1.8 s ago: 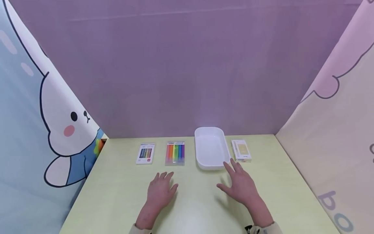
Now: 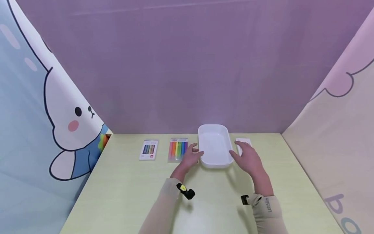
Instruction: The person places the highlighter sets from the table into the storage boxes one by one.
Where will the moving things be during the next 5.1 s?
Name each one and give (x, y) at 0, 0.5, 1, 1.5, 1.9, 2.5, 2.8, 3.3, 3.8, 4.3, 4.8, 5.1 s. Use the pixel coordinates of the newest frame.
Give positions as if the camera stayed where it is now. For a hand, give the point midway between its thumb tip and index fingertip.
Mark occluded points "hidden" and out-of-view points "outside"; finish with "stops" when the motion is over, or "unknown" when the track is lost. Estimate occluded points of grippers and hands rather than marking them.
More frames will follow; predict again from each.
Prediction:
white highlighter box with yellow panel: (244, 147) (244, 147) (244, 147) (244, 147) (244, 148) (244, 148) (243, 146) (239, 138) (230, 135) (219, 134) (215, 136) (214, 139)
right hand: (233, 147) (240, 146) (243, 142) (241, 144) (241, 145) (242, 146) (242, 144) (238, 135) (228, 132) (218, 131) (213, 133) (212, 136)

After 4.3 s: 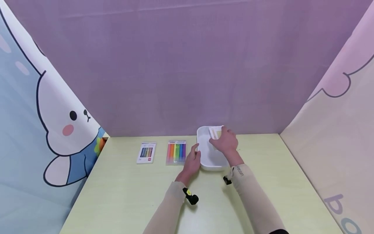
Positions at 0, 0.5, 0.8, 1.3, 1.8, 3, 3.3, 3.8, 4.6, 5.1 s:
white highlighter box with yellow panel: (217, 136) (213, 138) (213, 141) (212, 148) stops
left hand: (198, 147) (198, 147) (198, 147) (198, 147) (198, 147) (198, 147) (198, 147) (198, 147) (189, 147) (180, 151)
right hand: (216, 133) (211, 135) (211, 138) (212, 137) (216, 140) (228, 144) stops

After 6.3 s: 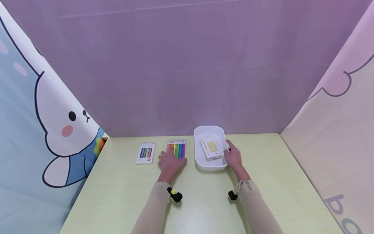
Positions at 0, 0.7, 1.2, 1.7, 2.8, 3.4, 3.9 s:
clear pack of rainbow highlighters: (176, 152) (178, 149) (185, 147) (192, 142) (206, 141) (206, 145) (207, 145)
left hand: (177, 154) (178, 150) (184, 148) (192, 143) (207, 142) (207, 141) (200, 142)

